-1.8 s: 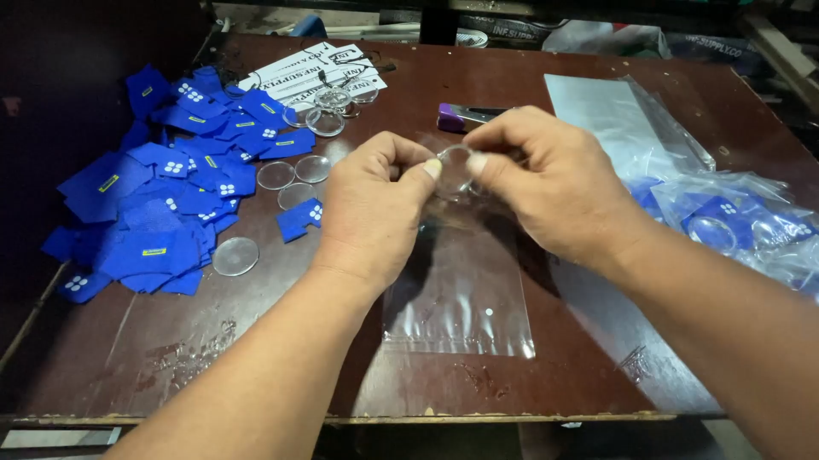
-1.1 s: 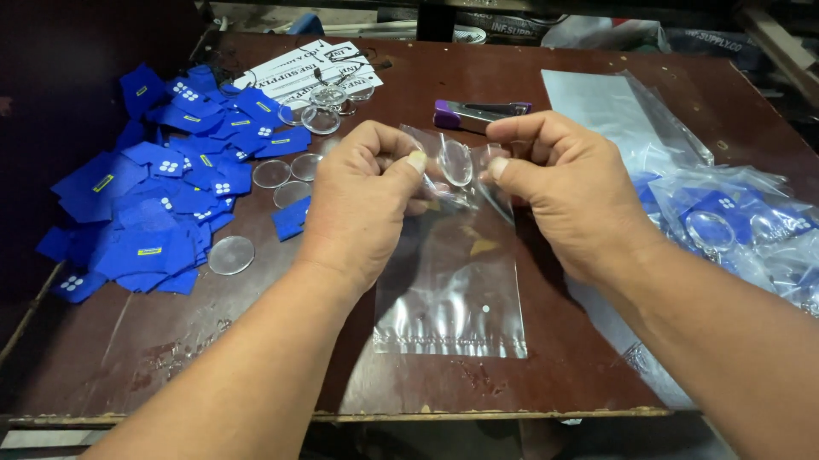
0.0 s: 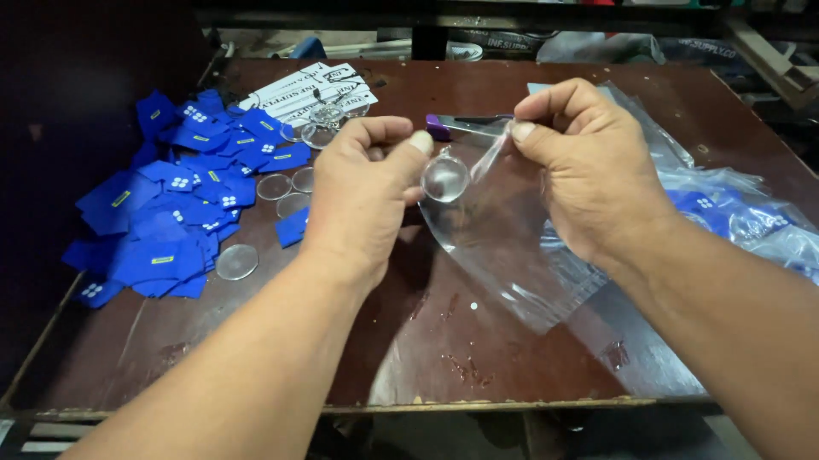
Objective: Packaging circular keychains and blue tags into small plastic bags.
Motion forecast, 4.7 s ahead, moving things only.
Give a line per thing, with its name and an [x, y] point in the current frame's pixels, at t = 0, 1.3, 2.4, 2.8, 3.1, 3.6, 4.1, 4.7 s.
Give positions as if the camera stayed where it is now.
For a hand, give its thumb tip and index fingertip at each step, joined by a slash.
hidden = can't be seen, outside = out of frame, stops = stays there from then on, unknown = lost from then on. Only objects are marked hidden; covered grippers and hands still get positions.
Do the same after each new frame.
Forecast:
clear plastic bag: [512, 230] [505, 244] [485, 285] [481, 280] [480, 279] [482, 279] [466, 210] [454, 203]
clear round keychain with metal ring: [443, 176] [435, 189] [423, 212] [422, 203] [429, 207] [452, 203] [461, 149] [494, 139]
left hand: [426, 139]/[412, 130] [449, 116]/[463, 95] [373, 216]/[367, 223] [424, 220]/[405, 206] [412, 220]/[413, 216] [422, 202]/[437, 190] [420, 151]/[422, 156] [435, 146]/[444, 129]
right hand: [513, 128]/[522, 112] [447, 191]/[439, 150] [453, 213]/[443, 180] [449, 202]/[441, 197] [447, 204]/[438, 196] [458, 190]/[458, 182] [486, 122]/[489, 116] [524, 83]/[474, 109]

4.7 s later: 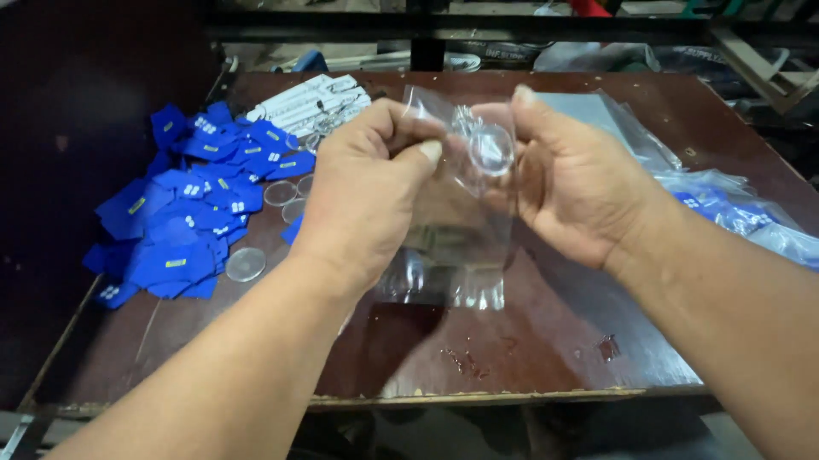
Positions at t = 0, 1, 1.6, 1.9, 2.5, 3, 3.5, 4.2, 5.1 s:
clear plastic bag: [450, 204] [451, 224] [451, 245] [452, 245] [450, 207] [449, 208] [466, 244] [450, 229] [450, 266]
clear round keychain with metal ring: [486, 144] [490, 163] [484, 189] [481, 189] [483, 158] [474, 155] [458, 183] [475, 187] [473, 229]
left hand: [432, 152]/[440, 136] [436, 153]/[443, 131] [432, 169]/[443, 166] [433, 169]/[440, 173] [435, 126]/[443, 133] [414, 123]/[420, 133] [407, 164]/[420, 176] [433, 148]/[435, 167] [436, 178]/[444, 196]
right hand: [513, 93]/[468, 117] [485, 129]/[485, 105] [466, 147]/[468, 132] [470, 133]/[468, 102] [486, 112]/[474, 108] [487, 114]/[473, 107] [487, 133]/[485, 147] [498, 117]/[479, 100] [471, 180]/[455, 173]

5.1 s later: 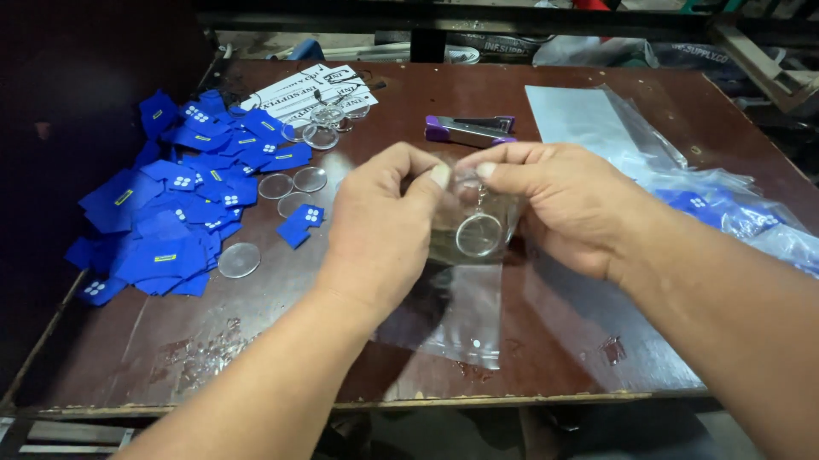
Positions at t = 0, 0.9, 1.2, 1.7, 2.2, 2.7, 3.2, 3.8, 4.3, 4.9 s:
clear plastic bag: [454, 266] [466, 251] [458, 241] [467, 184] [488, 174] [465, 210] [464, 228] [462, 226] [476, 234] [469, 236]
clear round keychain with metal ring: [479, 227] [489, 214] [492, 192] [450, 227] [479, 242] [487, 266] [488, 274] [486, 277] [485, 277] [485, 284]
clear round disc: [238, 259] [238, 259] [238, 259] [238, 259] [238, 259] [238, 259] [238, 259] [245, 248] [485, 198] [508, 187]
left hand: [442, 174]/[449, 192] [448, 179]/[463, 189] [439, 137]/[454, 150] [429, 99]/[440, 101] [465, 134]/[458, 137] [418, 188]/[424, 188] [255, 245]/[232, 237] [261, 244]/[228, 262] [473, 203]/[477, 211] [434, 195]/[382, 142]
right hand: [477, 177]/[461, 169] [487, 173]/[475, 178] [491, 141]/[475, 166] [517, 95]/[513, 86] [527, 87]/[520, 108] [496, 189]/[504, 155] [508, 201]/[504, 169] [508, 204]/[502, 167] [497, 210]/[487, 186] [507, 196]/[500, 193]

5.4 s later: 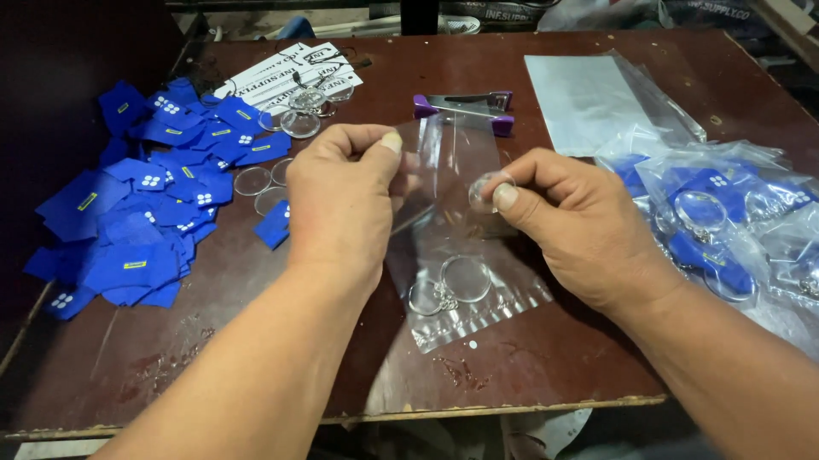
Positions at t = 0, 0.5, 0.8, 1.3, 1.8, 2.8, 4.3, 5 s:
clear plastic bag: [461, 230] [455, 236] [455, 254] [455, 258] [453, 255] [456, 258] [449, 250] [451, 181]
clear round keychain with metal ring: [457, 282] [442, 293] [440, 303] [438, 309] [434, 306] [435, 305] [435, 302] [438, 255]
clear round disc: [490, 193] [494, 192] [483, 193] [530, 143] [535, 143] [493, 148] [461, 161] [484, 186]
left hand: [393, 139]/[398, 144] [404, 169]/[403, 147] [423, 185]/[426, 171] [421, 177]/[429, 191] [420, 181]/[430, 182] [430, 182]/[424, 193] [414, 176]/[421, 183] [351, 124]/[389, 145]
right hand: [495, 193]/[483, 198] [504, 191]/[486, 198] [489, 191]/[471, 195] [535, 141]/[518, 139] [544, 147]/[546, 149] [508, 143]/[504, 149] [483, 163]/[469, 157] [511, 83]/[508, 84]

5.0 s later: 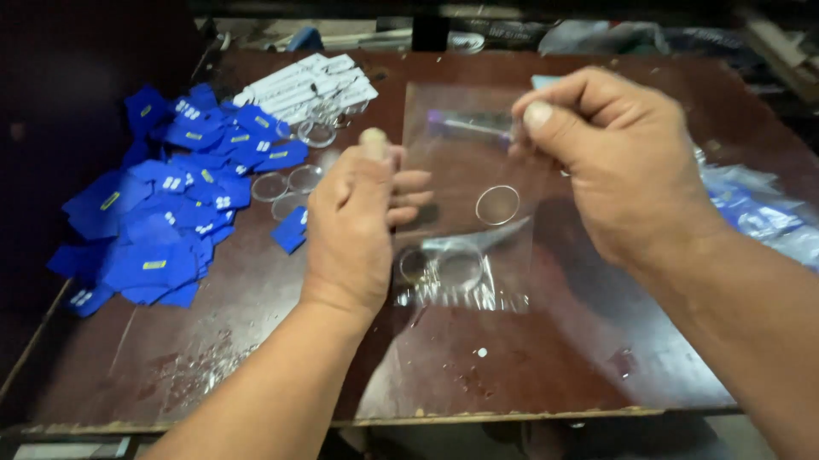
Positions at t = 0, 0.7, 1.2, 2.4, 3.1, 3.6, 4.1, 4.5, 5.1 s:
clear plastic bag: [465, 198] [539, 169] [505, 218] [502, 229] stops
clear round keychain with metal ring: [450, 267] [504, 240] [488, 256] [482, 271] stops
clear round disc: [498, 204] [513, 237] [496, 253] [490, 267] stops
small blue tag with white dots: [292, 229] [292, 229] [292, 229] [292, 229] [317, 277] [324, 289] [324, 286] [316, 263] [417, 201]
left hand: [376, 143]/[406, 163] [420, 171]/[398, 138] [414, 189]/[406, 157] [248, 188]/[223, 181] [292, 218]/[264, 228] [232, 197]/[250, 183] [336, 273]/[314, 271] [321, 225]/[295, 237] [398, 197]/[402, 173]
right hand: [524, 110]/[521, 111] [581, 31]/[593, 34] [532, 174]/[533, 147] [521, 191]/[514, 177] [520, 193]/[514, 177] [519, 196]/[510, 178] [519, 194]/[511, 178] [514, 196]/[507, 180] [520, 197]/[522, 141]

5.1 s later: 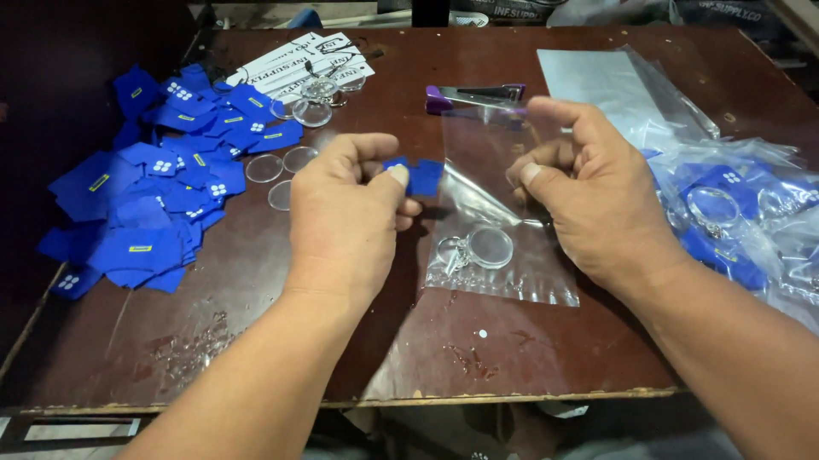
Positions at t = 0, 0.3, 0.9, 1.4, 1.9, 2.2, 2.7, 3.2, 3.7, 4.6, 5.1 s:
clear plastic bag: [503, 208] [501, 211] [504, 216] [496, 203] [480, 229] [484, 208] [492, 234] [494, 224] [495, 231] stops
clear round keychain with metal ring: [481, 249] [480, 249] [481, 251] [476, 247] [477, 248] [472, 252] [474, 273] stops
clear round disc: [490, 245] [489, 247] [488, 248] [483, 244] [485, 244] [479, 246] [482, 268] stops
small blue tag with white dots: [415, 176] [459, 175] [487, 198] [484, 191] [492, 188] [524, 144] [504, 164] [517, 149] [515, 152] [548, 129] [524, 151]
left hand: [395, 173]/[399, 148] [441, 157]/[436, 161] [471, 179]/[470, 187] [469, 171]/[466, 179] [467, 178]/[465, 187] [451, 177]/[456, 163] [458, 164]/[460, 136] [456, 153]/[449, 158] [451, 156]/[451, 169] [443, 158]/[448, 163] [451, 166]/[457, 170]
right hand: [523, 170]/[526, 110] [527, 169]/[524, 108] [533, 151]/[520, 148] [513, 150]/[503, 131] [474, 196]/[477, 185] [535, 149]/[535, 149] [514, 165]/[513, 177] [522, 150]/[526, 155] [519, 155]/[522, 157] [560, 139]/[556, 129] [536, 154]/[533, 147]

